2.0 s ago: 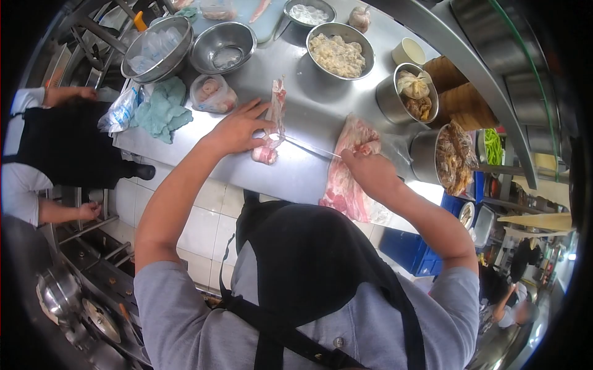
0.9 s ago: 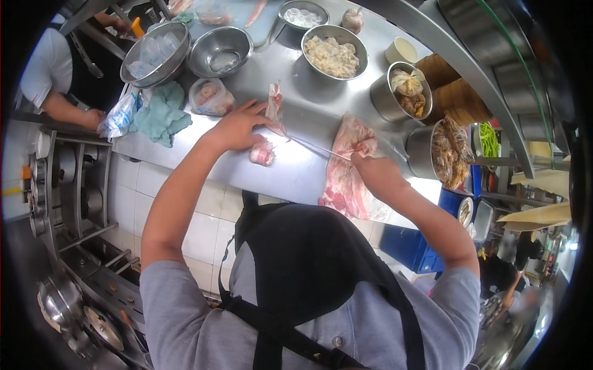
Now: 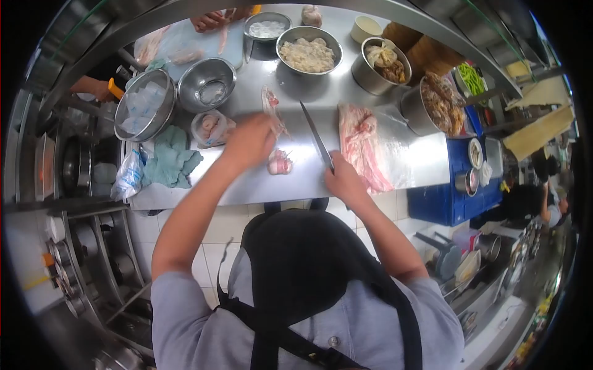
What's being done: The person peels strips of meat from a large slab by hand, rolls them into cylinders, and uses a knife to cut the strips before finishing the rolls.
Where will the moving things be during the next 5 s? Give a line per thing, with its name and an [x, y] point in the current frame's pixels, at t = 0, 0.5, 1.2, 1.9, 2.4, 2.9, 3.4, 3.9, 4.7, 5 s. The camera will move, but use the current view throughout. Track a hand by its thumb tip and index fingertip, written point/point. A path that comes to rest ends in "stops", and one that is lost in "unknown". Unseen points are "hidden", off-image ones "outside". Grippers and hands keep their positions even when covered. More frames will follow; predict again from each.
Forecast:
black-handled kitchen knife: [323, 151] [312, 133] [307, 127] [307, 127] [307, 127] [307, 127] [307, 127] [307, 127] [307, 127] [312, 130]
rolled pork cylinder: [280, 164] [282, 159] [287, 146] [276, 143] [263, 151] [234, 137] [214, 134] hidden hidden hidden
plastic-lined tub of meat rolls: [212, 129] [212, 129] [212, 129] [212, 129] [217, 129] [215, 140] [206, 140] [216, 138] stops
left hand: [273, 137]/[276, 128] [280, 162]/[278, 156] [284, 143]/[291, 142] [273, 154]/[277, 156] [218, 122]/[217, 113] [212, 128]/[209, 120] [208, 126]/[207, 119] [221, 127]/[213, 117] [218, 129]/[203, 117] [216, 128]/[204, 121]
right hand: [331, 172]/[332, 159] [320, 158]/[318, 144] [305, 164]/[309, 143] [271, 155]/[267, 139] [258, 158]/[253, 147] [228, 147]/[229, 135] [217, 141]/[214, 130] [229, 142]/[217, 123] [237, 152]/[224, 138] [302, 163]/[306, 153]

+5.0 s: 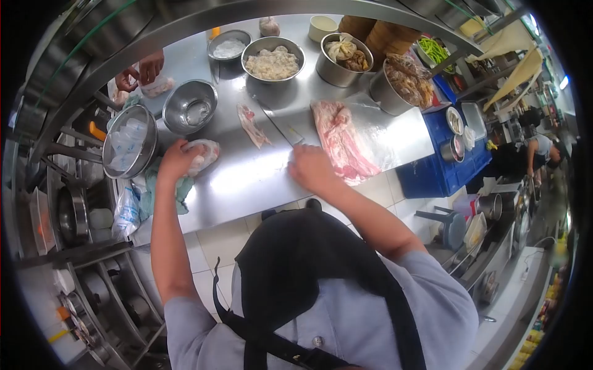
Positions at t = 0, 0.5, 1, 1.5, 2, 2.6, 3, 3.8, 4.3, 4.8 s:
black-handled kitchen knife: [290, 133] [328, 146] [379, 123] [376, 116] stops
long pork strip: hidden hidden hidden [349, 142] [352, 144] [372, 136] [367, 145] [378, 149] [337, 155] [321, 173]
left hand: [200, 150]/[188, 147] [194, 142]/[184, 141] [266, 118]/[257, 113] [335, 125]/[331, 120] [347, 136]/[349, 132] [368, 125]/[366, 122] [368, 121]/[364, 116] [360, 143]/[360, 139] [296, 155]/[300, 153] [276, 183]/[281, 180]
right hand: [288, 166]/[290, 155] [354, 169]/[351, 162] [392, 140]/[393, 138] [362, 149]/[362, 143] [359, 147]/[361, 140] [376, 145]/[371, 149] [383, 150]/[376, 154] [395, 152]/[397, 158] [379, 154]/[371, 162] [352, 177]/[336, 180]

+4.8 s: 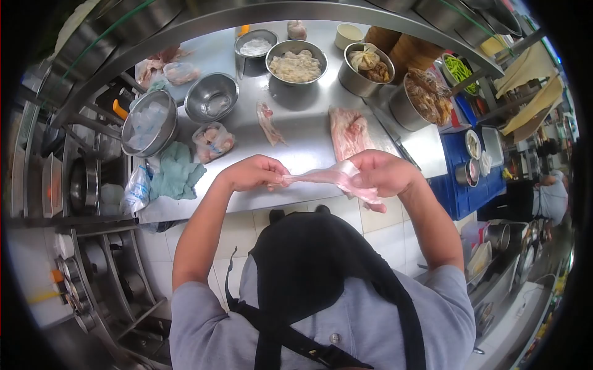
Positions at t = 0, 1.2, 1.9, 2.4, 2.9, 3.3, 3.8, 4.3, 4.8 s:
long pork strip: [326, 176] [320, 159] [320, 156] [313, 141] [316, 144] [320, 140] [312, 145] [302, 142] [302, 142]
left hand: [283, 180]/[289, 179] [292, 132]/[296, 122] [287, 116]/[287, 109] [291, 95]/[288, 90] [294, 132]/[301, 128] [299, 200]/[314, 194] [296, 192]/[307, 187] [275, 153]/[278, 147] [274, 113]/[265, 113]
right hand: [355, 183]/[339, 184] [311, 186]/[305, 189] [313, 190]/[308, 192] [312, 191]/[308, 195] [317, 195]/[315, 185] [324, 198]/[323, 195] [312, 203]/[315, 198] [324, 206]/[325, 209] [315, 182]/[315, 183]

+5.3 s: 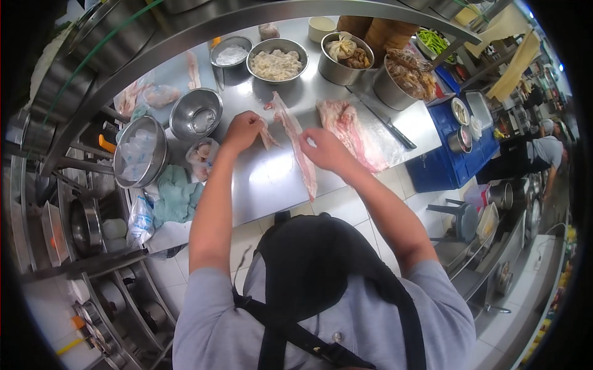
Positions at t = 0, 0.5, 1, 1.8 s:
short pork strip: [266, 133] [288, 144] [302, 158] [301, 151]
left hand: [260, 122]/[259, 124] [285, 132]/[289, 130] [281, 156]/[281, 156] [285, 134]/[290, 130]
right hand: [303, 143]/[302, 143] [295, 135]/[287, 136] [311, 165]/[309, 167] [308, 166]/[309, 172]

